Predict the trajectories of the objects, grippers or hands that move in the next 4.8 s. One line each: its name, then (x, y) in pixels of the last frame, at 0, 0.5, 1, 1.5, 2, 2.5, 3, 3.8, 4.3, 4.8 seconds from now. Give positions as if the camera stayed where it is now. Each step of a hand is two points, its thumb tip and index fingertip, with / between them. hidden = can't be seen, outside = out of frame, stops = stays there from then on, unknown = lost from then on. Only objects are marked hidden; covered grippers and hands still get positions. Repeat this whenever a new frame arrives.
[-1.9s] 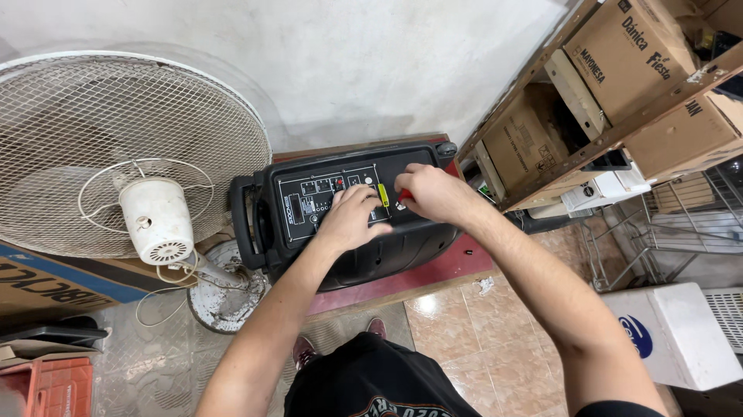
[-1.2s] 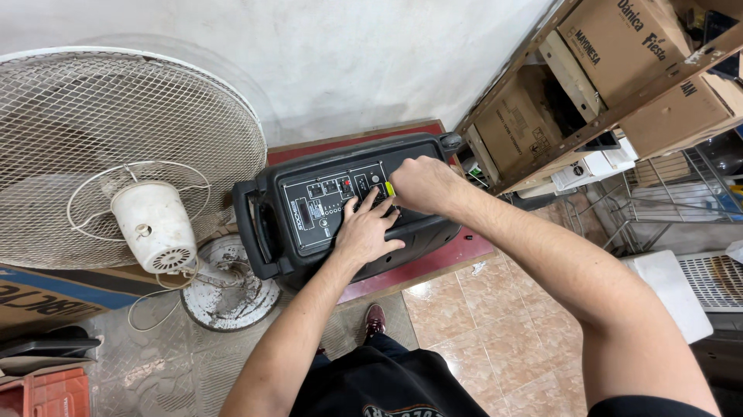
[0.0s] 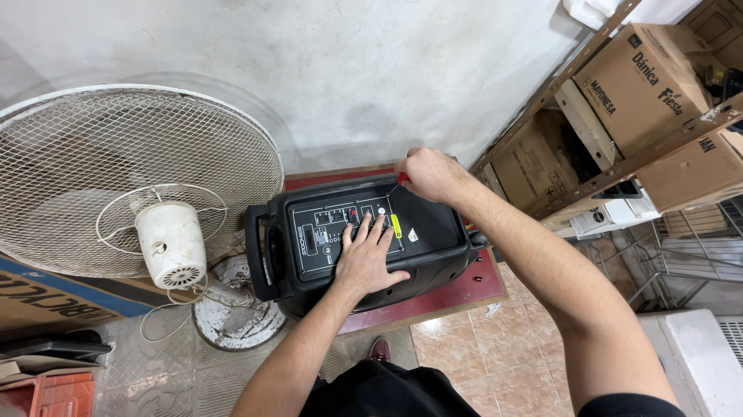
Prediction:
right hand: (406, 183)/(401, 176) (403, 181)/(399, 176) (393, 180)/(399, 167) (399, 179)/(400, 170) (394, 181)/(394, 170) (401, 182)/(402, 172) (391, 176)/(398, 167) (399, 181)/(395, 170) (402, 178)/(400, 169) (390, 182)/(401, 173)

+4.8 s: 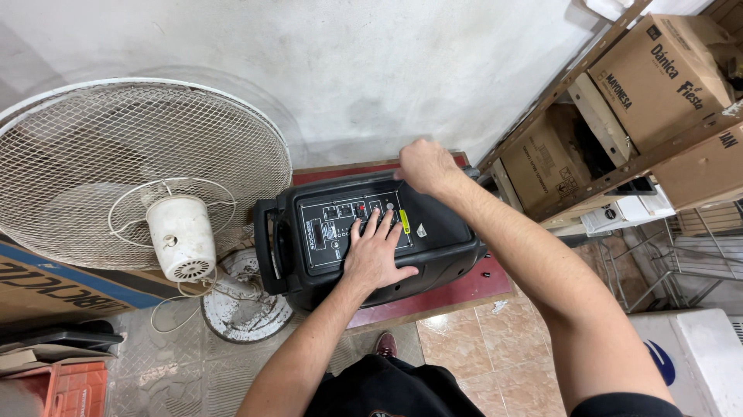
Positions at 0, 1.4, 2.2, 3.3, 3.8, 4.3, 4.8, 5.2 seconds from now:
red-handled screwdriver: (401, 183) (371, 185) (372, 186) (372, 185) (369, 189) (369, 183) stops
left hand: (418, 272)/(400, 225) (418, 272)/(400, 226) (419, 272)/(400, 226) (420, 272)/(401, 226) (424, 258)/(398, 226) (368, 199)/(364, 188) stops
right hand: (399, 177)/(410, 167) (374, 182)/(375, 176) (376, 177)/(379, 176) (383, 179)/(375, 169) (375, 179)/(372, 169) (374, 170)/(375, 160) (368, 170)/(370, 157) (367, 172)/(367, 162)

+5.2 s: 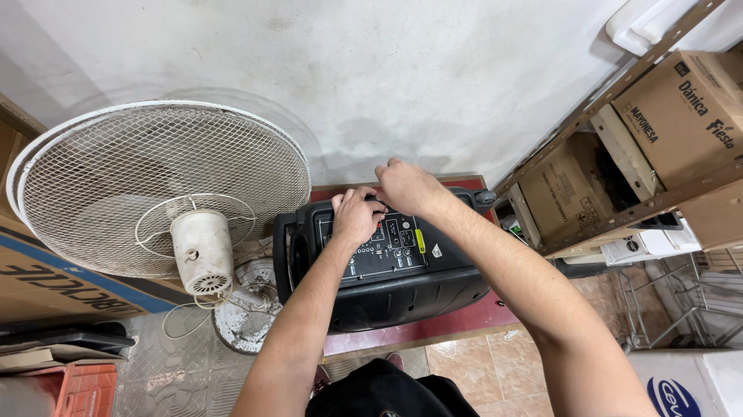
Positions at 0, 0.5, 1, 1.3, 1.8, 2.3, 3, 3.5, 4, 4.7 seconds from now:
red-handled screwdriver: (384, 204) (387, 200) (383, 204) (386, 206) (388, 207) (386, 206) (386, 208) (385, 208) (389, 209) (360, 205)
left hand: (383, 217)/(384, 210) (381, 217)/(383, 208) (382, 217)/(379, 210) (381, 215)/(382, 211) (379, 216)/(383, 212) (379, 216)/(383, 212) (379, 216)/(382, 211) (379, 216)/(383, 212) (365, 206)/(372, 203) (349, 226)/(353, 215)
right hand: (383, 195)/(384, 184) (384, 189)/(389, 182) (383, 203)/(380, 186) (383, 192)/(389, 186) (385, 191)/(390, 189) (389, 204)/(386, 188) (388, 198)/(392, 194) (387, 205)/(389, 196) (395, 205)/(396, 197) (366, 206)/(362, 201)

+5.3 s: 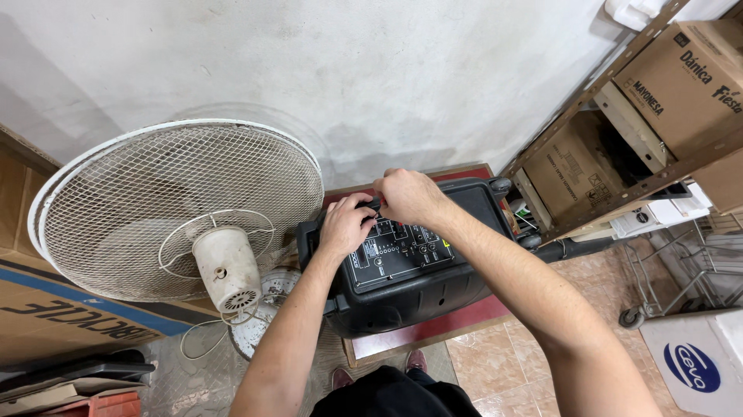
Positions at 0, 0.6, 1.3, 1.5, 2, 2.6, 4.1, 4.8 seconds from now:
right hand: (388, 206)/(384, 201) (372, 203)/(372, 200) (377, 206)/(373, 194) (379, 197)/(380, 192) (373, 210)/(373, 195) (389, 195)/(384, 189) (372, 196)/(376, 187) (371, 197)/(372, 187)

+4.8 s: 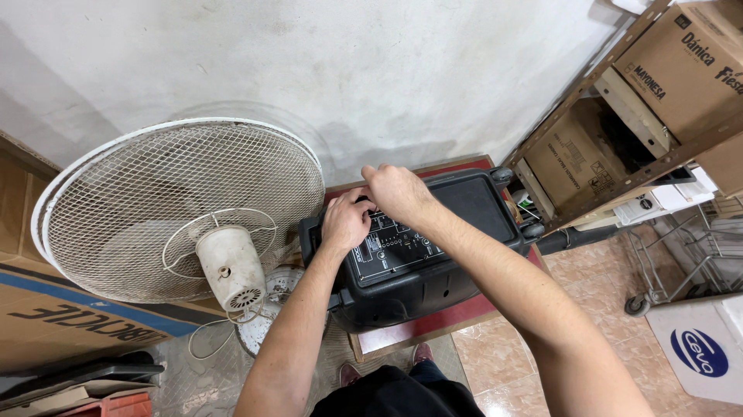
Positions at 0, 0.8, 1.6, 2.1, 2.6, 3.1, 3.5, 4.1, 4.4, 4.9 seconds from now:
left hand: (367, 216)/(372, 211) (367, 215)/(371, 210) (365, 214)/(374, 210) (365, 213)/(375, 209) (342, 197)/(353, 190) (337, 194)/(349, 187) (338, 194)/(349, 188) stops

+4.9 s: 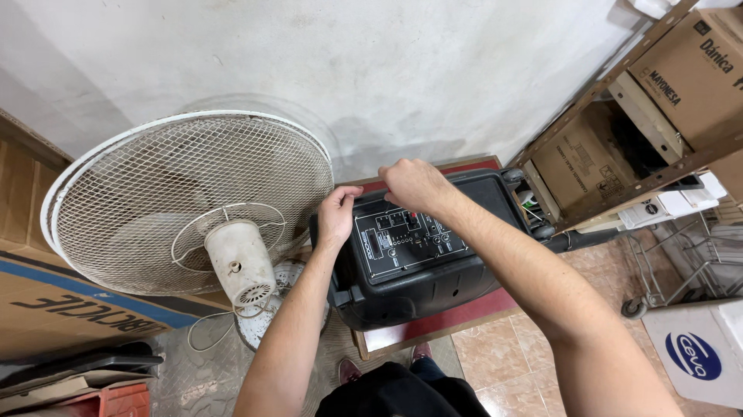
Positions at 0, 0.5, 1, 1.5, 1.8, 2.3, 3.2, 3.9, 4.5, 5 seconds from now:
left hand: (352, 194)/(362, 189) (352, 195)/(364, 189) (355, 210)/(363, 198) (371, 235)/(365, 211) (371, 236)/(366, 213) (371, 235)/(366, 213) (357, 210)/(361, 209) (364, 232)/(345, 199) stops
right hand: (389, 197)/(390, 183) (393, 201)/(391, 187) (399, 203)/(401, 189) (374, 208)/(371, 199) (373, 204)/(369, 196) (373, 202)/(367, 196) (360, 200)/(360, 188) (370, 209)/(375, 200) (368, 196)/(383, 193) (357, 201)/(369, 194)

